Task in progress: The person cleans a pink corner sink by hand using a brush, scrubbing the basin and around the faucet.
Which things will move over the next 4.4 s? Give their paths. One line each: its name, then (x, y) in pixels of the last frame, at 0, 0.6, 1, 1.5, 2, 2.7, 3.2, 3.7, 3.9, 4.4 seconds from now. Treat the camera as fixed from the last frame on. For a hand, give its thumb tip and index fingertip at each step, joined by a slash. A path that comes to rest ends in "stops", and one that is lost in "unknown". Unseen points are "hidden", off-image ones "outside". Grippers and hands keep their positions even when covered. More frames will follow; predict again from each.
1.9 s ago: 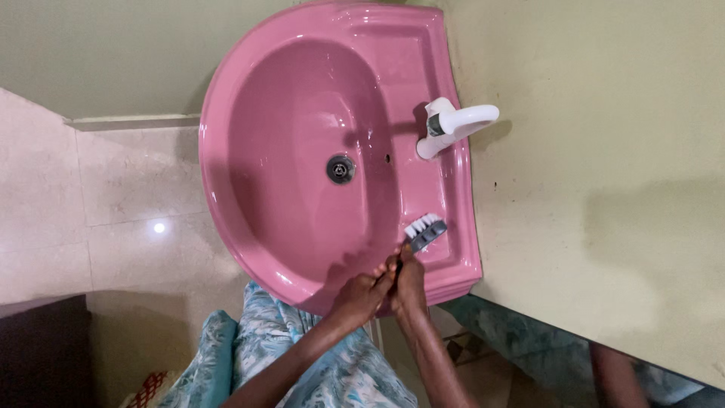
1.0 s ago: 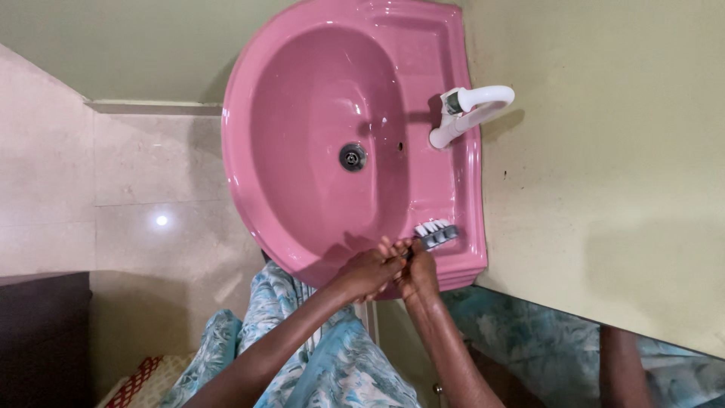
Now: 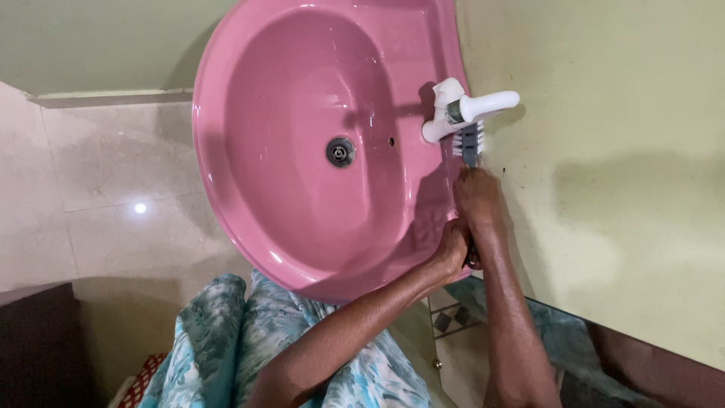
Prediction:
grey scrub brush with white bristles: (470, 165) (477, 155) (483, 193) (491, 217) (489, 227) (501, 274) (496, 279) (440, 353) (460, 342) (404, 352)
left hand: (465, 214)/(477, 241) (475, 207)/(486, 234) (479, 250)/(490, 275) (493, 273)/(508, 297) (491, 276)/(506, 303) (503, 318)/(515, 353) (498, 323)/(509, 359) outside (439, 401)/(435, 407) (390, 406)/outside
right hand: (461, 172)/(466, 179) (471, 172)/(474, 189) (474, 197)/(479, 209) (481, 228)/(485, 237) (486, 240)/(488, 256) (496, 274)/(504, 292) (493, 281)/(492, 305) (436, 361)/(424, 375) (455, 349)/(440, 363) (405, 358)/(394, 374)

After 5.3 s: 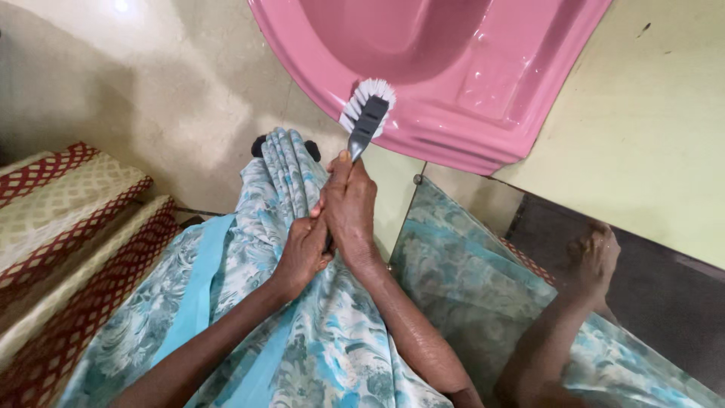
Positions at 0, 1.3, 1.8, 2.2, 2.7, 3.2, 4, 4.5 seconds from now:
grey scrub brush with white bristles: (353, 152) (373, 96) (429, 48) (458, 65) (447, 1) outside (447, 5) (416, 99)
left hand: (326, 213)/(329, 250) (345, 147)/(335, 191) (422, 46)/(377, 77) (452, 72)/(432, 50) (433, 10)/(406, 21) outside/(423, 8) (441, 15)/(419, 36) (399, 135)/(389, 154)
right hand: (353, 158)/(339, 174) (371, 92)/(346, 113) (459, 71)/(475, 34) (462, 72)/(469, 45) (481, 6)/outside outside outside (450, 83)/(488, 49)

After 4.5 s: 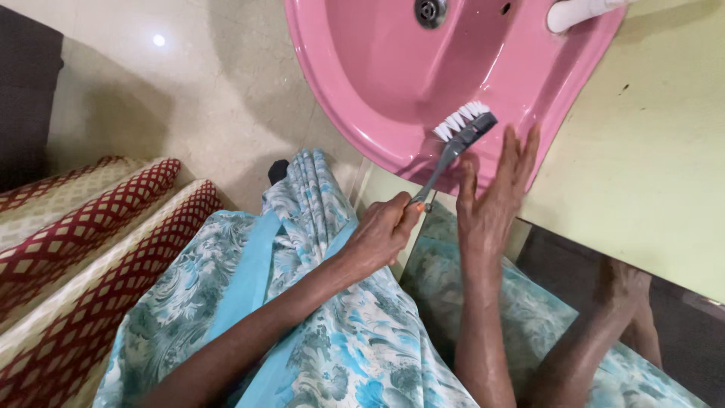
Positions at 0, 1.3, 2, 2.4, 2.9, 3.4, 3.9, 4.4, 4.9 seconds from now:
grey scrub brush with white bristles: (437, 172) (355, 160) (320, 69) (323, 35) (306, 6) outside outside outside outside
left hand: (420, 205)/(410, 220) (339, 210)/(337, 243) (306, 132)/(316, 167) (313, 98)/(321, 142) (308, 71)/(324, 116) (307, 61)/(327, 95) (273, 38)/(295, 90) (252, 12)/(271, 70) outside/(255, 54)
right hand: (470, 161)/(508, 134) (355, 153)/(339, 170) (321, 72)/(310, 91) (327, 40)/(315, 60) (307, 9)/(301, 38) outside/(298, 20) outside/(273, 20) outside outside

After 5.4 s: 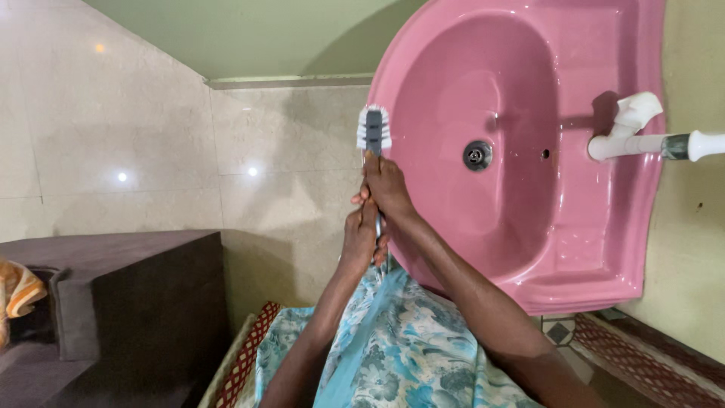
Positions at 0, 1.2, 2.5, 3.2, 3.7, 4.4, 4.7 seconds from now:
grey scrub brush with white bristles: (373, 152) (380, 126) (400, 69) (427, 57) (461, 41) (467, 61) (493, 37)
left hand: (369, 204)/(378, 230) (366, 159)/(371, 190) (376, 105)/(380, 140) (402, 95)/(405, 129) (432, 83)/(431, 116) (450, 87)/(451, 119) (466, 59)/(459, 104)
right hand: (368, 154)/(365, 178) (375, 122)/(359, 146) (386, 74)/(374, 95) (410, 66)/(395, 88) (448, 43)/(427, 70) (462, 53)/(444, 74) (481, 33)/(461, 52)

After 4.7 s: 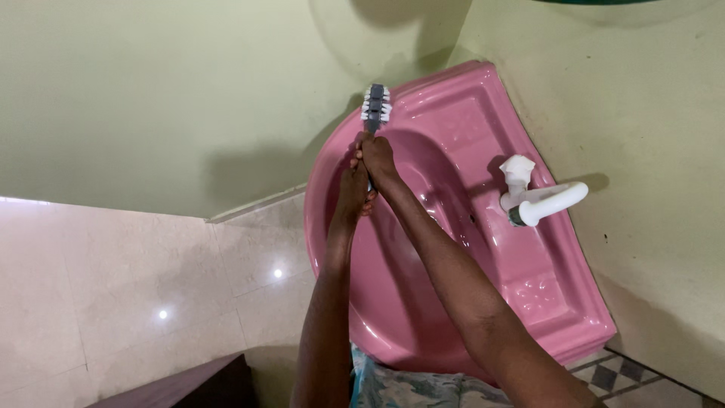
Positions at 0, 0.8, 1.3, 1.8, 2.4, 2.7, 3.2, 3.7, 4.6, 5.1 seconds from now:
grey scrub brush with white bristles: (370, 130) (440, 142) (454, 170) (453, 168) (441, 151) (451, 168) (468, 152) (464, 175) (463, 193) (484, 209)
left hand: (356, 153)/(367, 185) (422, 162)/(422, 187) (430, 197)/(437, 215) (431, 190)/(435, 217) (423, 181)/(429, 200) (431, 194)/(433, 217) (448, 173)/(442, 191) (441, 201)/(442, 213) (452, 224)/(457, 239) (475, 244)/(479, 258)
right hand: (365, 130)/(357, 148) (434, 139)/(423, 151) (447, 174)/(437, 185) (445, 167)/(434, 180) (434, 153)/(422, 165) (444, 173)/(435, 184) (465, 153)/(451, 164) (458, 177)/(446, 188) (459, 189)/(452, 205) (480, 211)/(470, 227)

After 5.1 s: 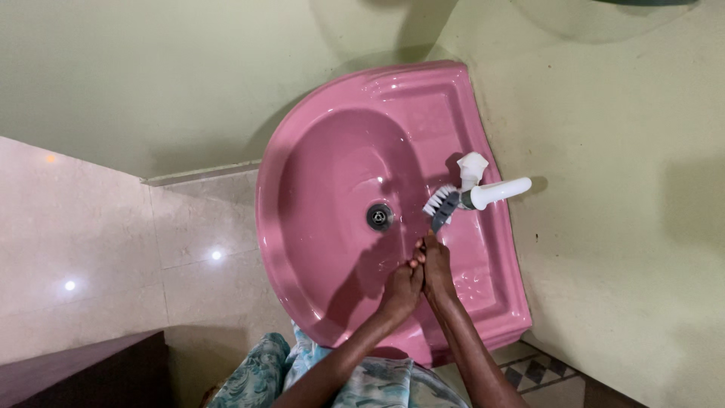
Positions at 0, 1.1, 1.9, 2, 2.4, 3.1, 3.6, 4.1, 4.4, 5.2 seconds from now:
grey scrub brush with white bristles: (434, 228) (445, 238) (395, 111) (412, 101) (377, 115) (409, 109) (416, 103) (384, 114) (350, 120) (285, 163)
left hand: (419, 260)/(421, 273) (426, 272)/(427, 283) (373, 132)/(375, 151) (390, 114)/(388, 138) (357, 141)/(355, 162) (383, 128)/(375, 161) (394, 131)/(391, 157) (363, 147)/(369, 176) (332, 157)/(338, 185) (275, 194)/(270, 212)
right hand: (429, 228)/(418, 242) (439, 241)/(427, 255) (388, 123)/(395, 109) (405, 101)/(401, 100) (371, 121)/(363, 121) (405, 107)/(394, 110) (415, 102)/(404, 107) (378, 115)/(368, 132) (345, 128)/(336, 133) (288, 167)/(280, 179)

